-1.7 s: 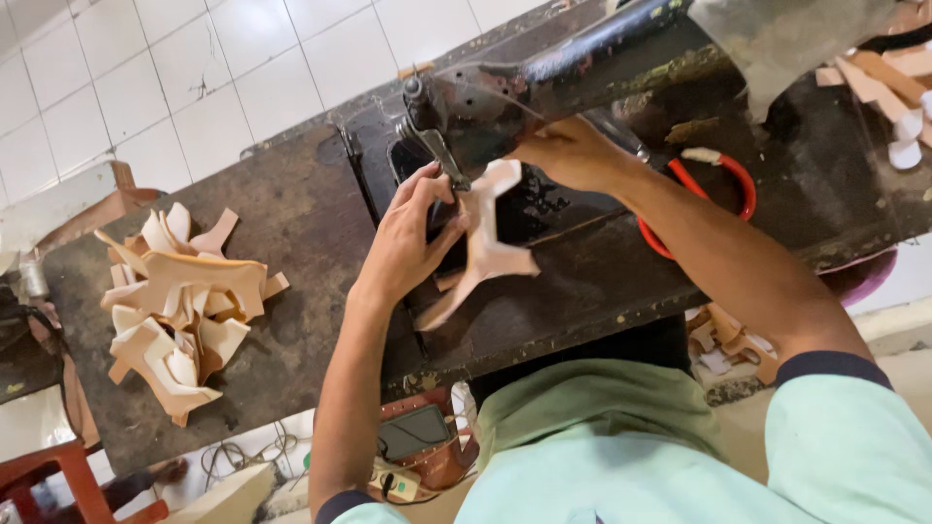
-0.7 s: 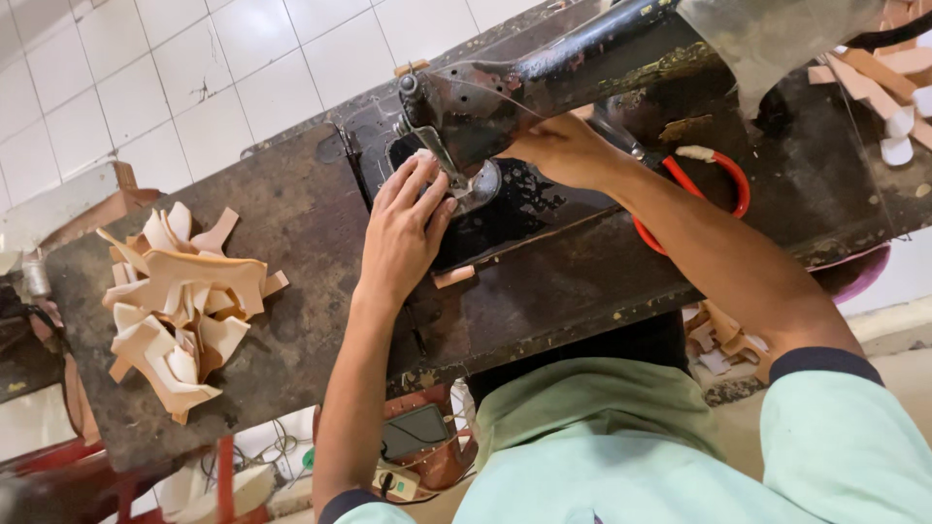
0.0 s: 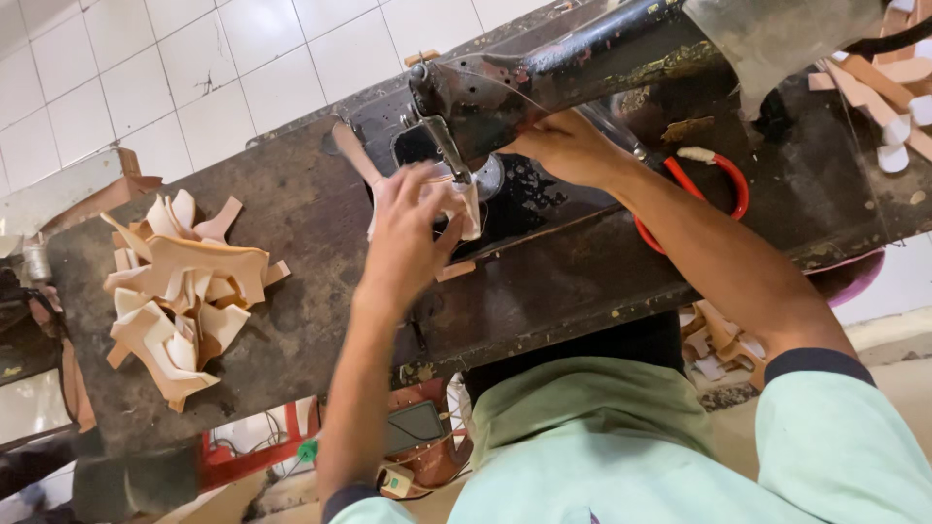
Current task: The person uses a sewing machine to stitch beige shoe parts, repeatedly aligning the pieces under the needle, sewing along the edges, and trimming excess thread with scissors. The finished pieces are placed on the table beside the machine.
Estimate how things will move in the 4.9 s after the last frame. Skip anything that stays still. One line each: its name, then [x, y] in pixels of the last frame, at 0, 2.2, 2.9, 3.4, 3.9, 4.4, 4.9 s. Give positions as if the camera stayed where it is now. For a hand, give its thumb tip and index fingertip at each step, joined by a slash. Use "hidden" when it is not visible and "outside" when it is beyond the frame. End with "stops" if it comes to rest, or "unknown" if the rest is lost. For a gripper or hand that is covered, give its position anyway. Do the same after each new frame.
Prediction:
beige shoe piece with long strap: [415, 192] [398, 159] stops
beige U-shaped shoe piece: [197, 262] [197, 262] [179, 254] [490, 239] [536, 249] [536, 262] [523, 279]
left hand: [465, 213]/[456, 199] [415, 214]/[387, 189] [180, 246]/[173, 231] [472, 248]/[467, 239] [515, 258]/[517, 247] [521, 276]/[516, 258] [490, 268]/[491, 254]

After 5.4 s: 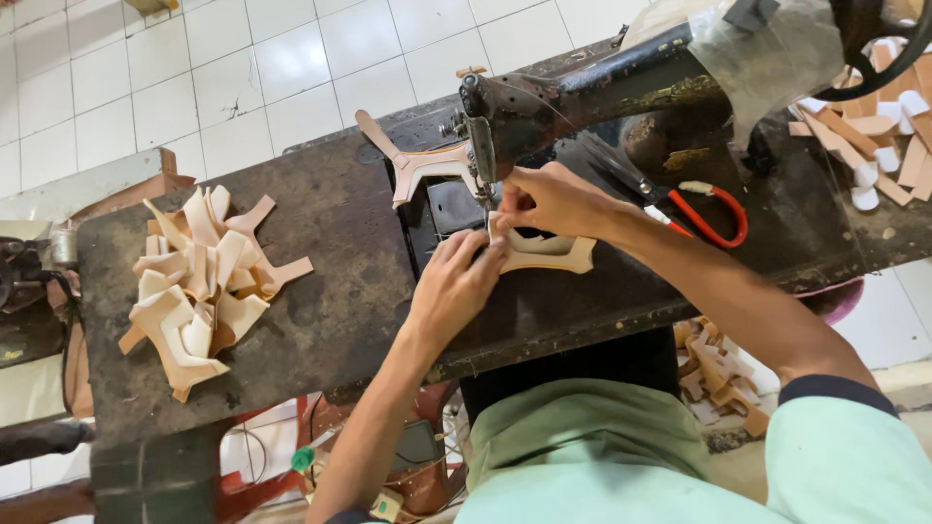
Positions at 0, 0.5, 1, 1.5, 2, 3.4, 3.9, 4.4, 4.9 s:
beige shoe piece with long strap: [425, 163] [425, 163] [425, 163] [428, 159] [423, 147] [421, 228] outside outside [418, 275]
beige U-shaped shoe piece: [542, 255] [544, 257] [538, 234] [536, 233] [532, 223] [521, 221] stops
red-handled scissors: [657, 196] [657, 196] [657, 196] [657, 196] [655, 212] [619, 218] stops
left hand: [501, 263]/[502, 242] [499, 267]/[504, 246] [495, 245]/[494, 226] [495, 244]/[494, 227] [489, 239]/[483, 224] [443, 223]/[443, 222] [561, 303]/[550, 285] [565, 300]/[566, 290] [451, 277]/[442, 256]
right hand: [490, 227]/[504, 205] [495, 224]/[490, 208] [488, 148]/[482, 70] [513, 173]/[520, 170] [652, 235]/[665, 196] [612, 270]/[629, 225] outside outside [578, 296]/[587, 268]

